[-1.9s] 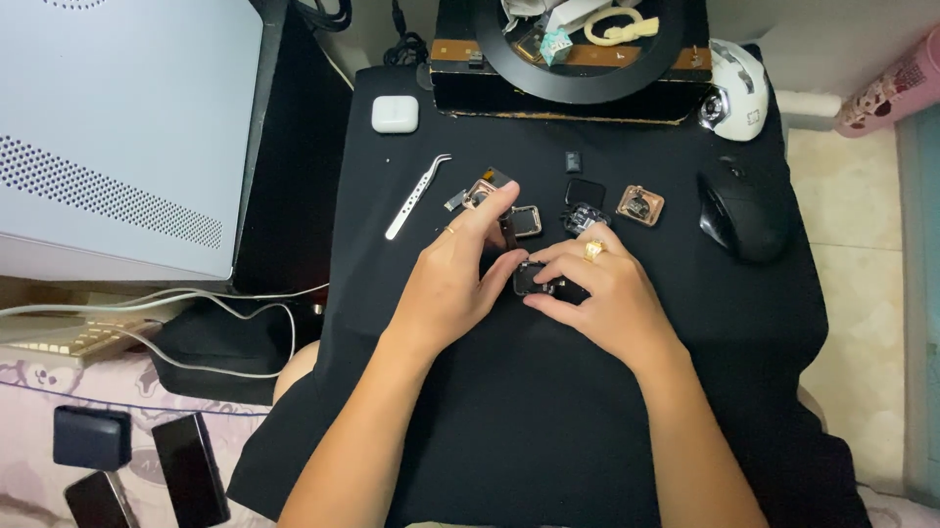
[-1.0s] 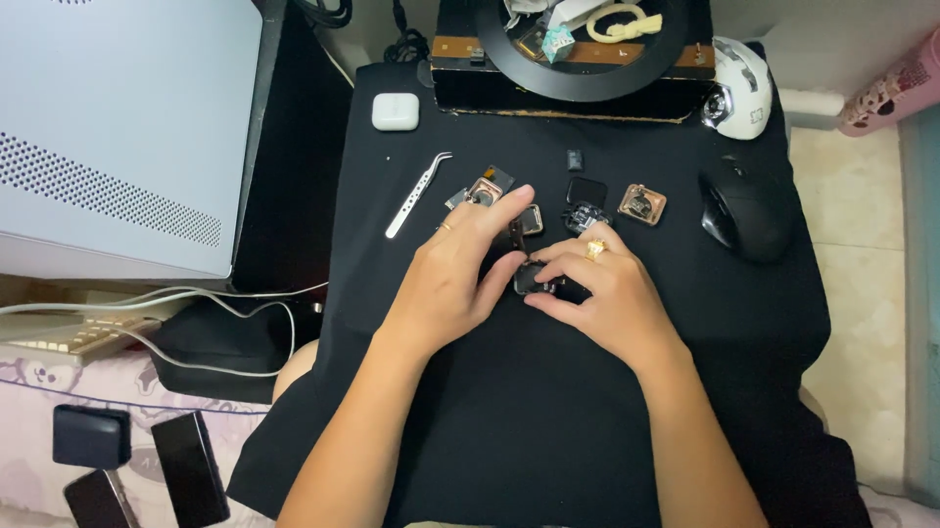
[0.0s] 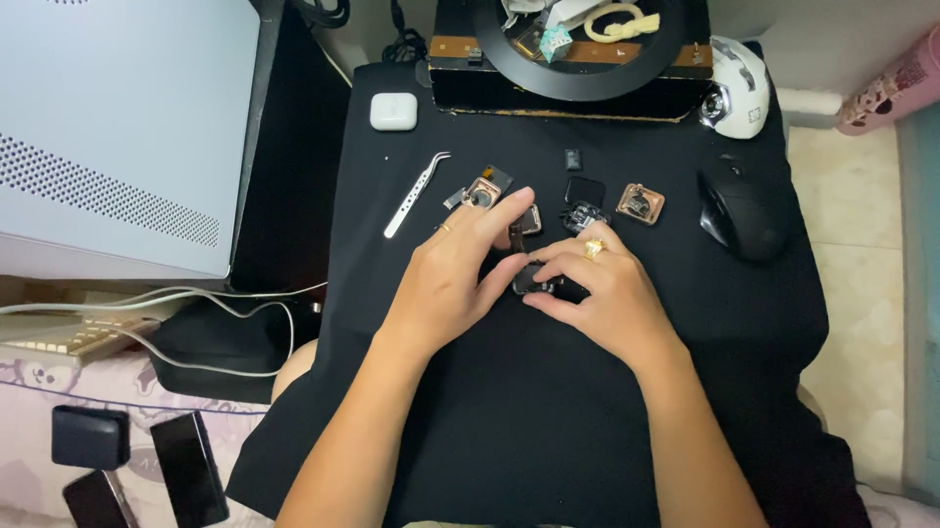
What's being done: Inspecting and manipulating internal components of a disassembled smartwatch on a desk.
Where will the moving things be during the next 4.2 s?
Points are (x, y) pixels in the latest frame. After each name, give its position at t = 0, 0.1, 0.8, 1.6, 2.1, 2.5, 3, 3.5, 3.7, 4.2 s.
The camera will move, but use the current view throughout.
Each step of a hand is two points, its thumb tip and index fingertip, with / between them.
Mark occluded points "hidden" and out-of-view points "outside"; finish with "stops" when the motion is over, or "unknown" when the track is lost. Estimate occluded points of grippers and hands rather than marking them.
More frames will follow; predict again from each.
dark precision screwdriver: (517, 238) (517, 237) (507, 235) hidden hidden (457, 203) (412, 195) (375, 153) (384, 148) (450, 128)
left hand: (520, 255)/(526, 195) (522, 255)/(531, 197) (503, 263)/(521, 175) (511, 278)/(547, 197) (445, 240)/(456, 148) (433, 242)/(449, 156) (409, 227)/(414, 149) (380, 169)/(377, 148) (383, 165)/(377, 160) (444, 146)/(438, 127)
right hand: (530, 292)/(540, 279) (529, 292)/(538, 280) (528, 292)/(540, 279) (528, 296)/(556, 283) stops

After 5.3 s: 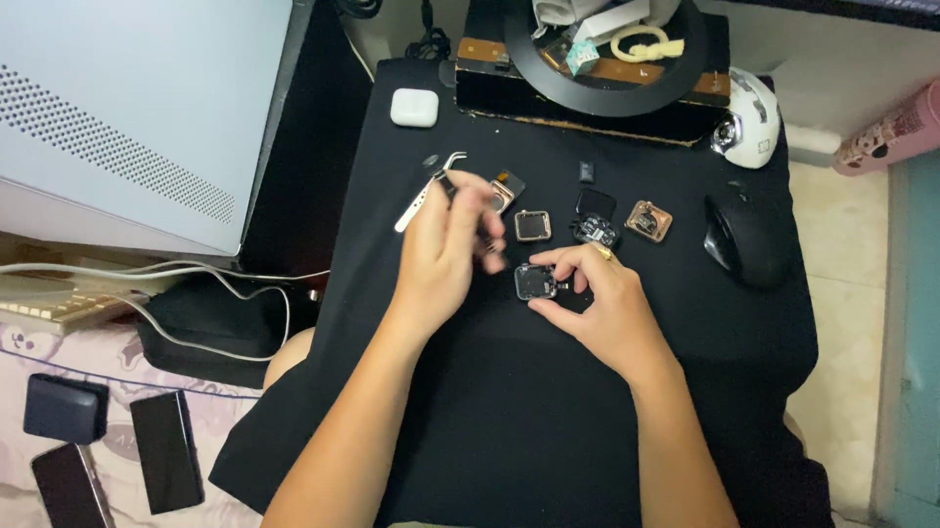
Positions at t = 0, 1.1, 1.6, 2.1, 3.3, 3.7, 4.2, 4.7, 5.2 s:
dark precision screwdriver: (467, 208) (526, 222) (552, 237) hidden (547, 235) stops
left hand: (468, 189)/(491, 197) (541, 243)/(528, 174) (551, 255)/(576, 194) (557, 256)/(582, 199) (543, 259)/(567, 199) stops
right hand: (536, 302)/(561, 281) (534, 303)/(558, 280) (537, 302)/(562, 277) (516, 315)/(555, 261) (538, 313)/(563, 266) (542, 313)/(561, 269) (553, 311)/(565, 273) stops

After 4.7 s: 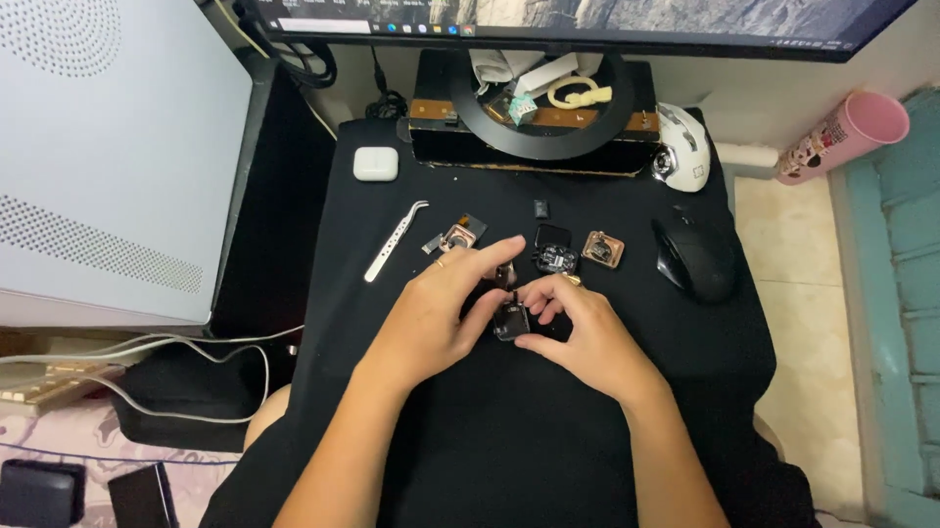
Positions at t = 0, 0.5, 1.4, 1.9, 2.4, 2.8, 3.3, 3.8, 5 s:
left hand: (501, 294)/(519, 243) (501, 298)/(519, 244) (498, 295)/(521, 240) (500, 296)/(511, 238) (496, 296)/(510, 233) (499, 298)/(510, 232) (497, 295)/(502, 231) (496, 298)/(503, 226) (491, 296)/(496, 226)

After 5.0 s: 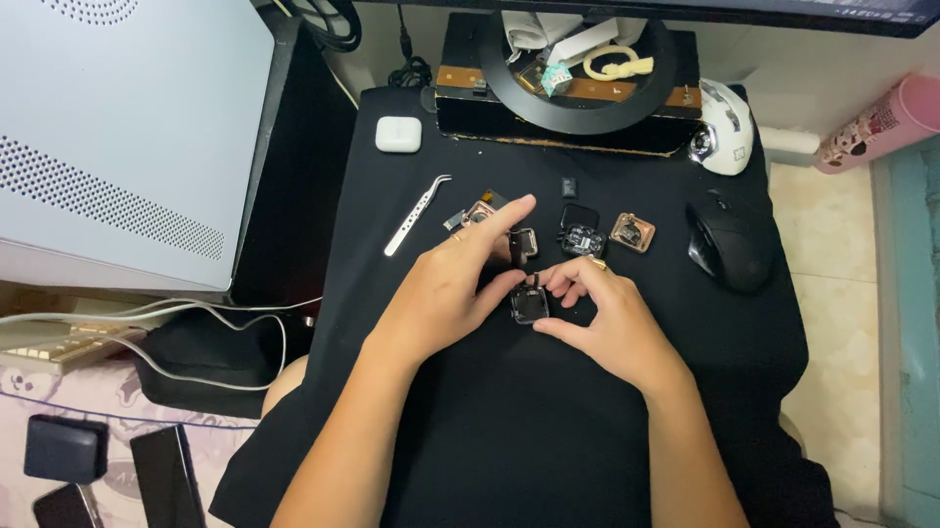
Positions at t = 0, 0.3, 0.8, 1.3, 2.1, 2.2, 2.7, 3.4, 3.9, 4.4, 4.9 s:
dark precision screwdriver: (517, 249) (518, 248) (511, 250) (406, 200) (425, 212) (415, 209) (432, 213) (494, 233) (531, 250) (539, 256) (538, 254)
left hand: (516, 275)/(526, 202) (512, 274)/(531, 204) (517, 272)/(519, 198) (423, 224)/(410, 195) (441, 225)/(436, 208) (434, 220)/(429, 200) (446, 222)/(443, 212) (496, 249)/(473, 181) (531, 271)/(538, 210) (536, 272)/(556, 217) (537, 272)/(554, 211)

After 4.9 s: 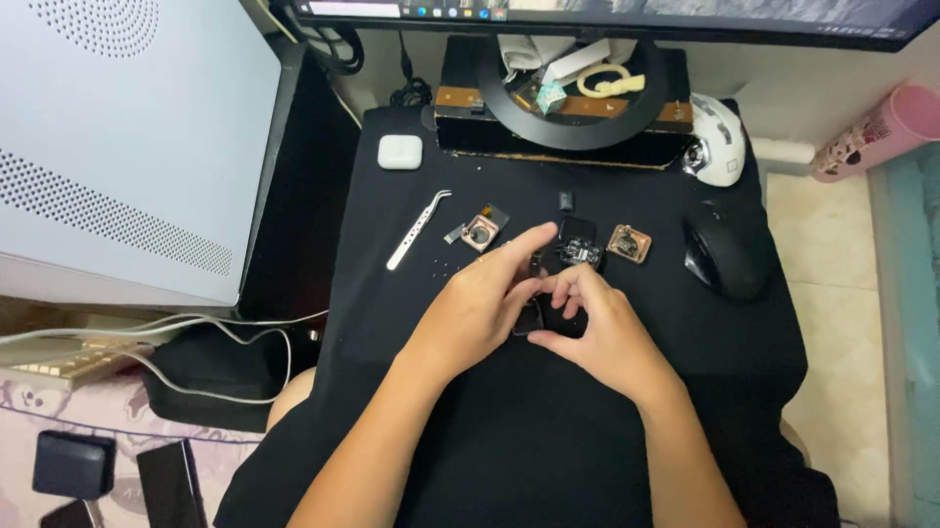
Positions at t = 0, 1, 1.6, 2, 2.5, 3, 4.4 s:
dark precision screwdriver: (536, 265) (510, 251) (511, 253) (523, 260) (514, 259) (516, 259) (529, 262)
left hand: (535, 283)/(551, 224) (517, 271)/(514, 211) (515, 274)/(517, 212) (523, 280)/(537, 224) (516, 278)/(520, 216) (520, 278)/(522, 218) (524, 281)/(543, 226)
right hand: (537, 342)/(558, 302) (528, 339)/(548, 295) (530, 335)/(547, 295) (529, 333)/(546, 295) (529, 336)/(545, 300) (522, 337)/(542, 307) (520, 333)/(546, 300)

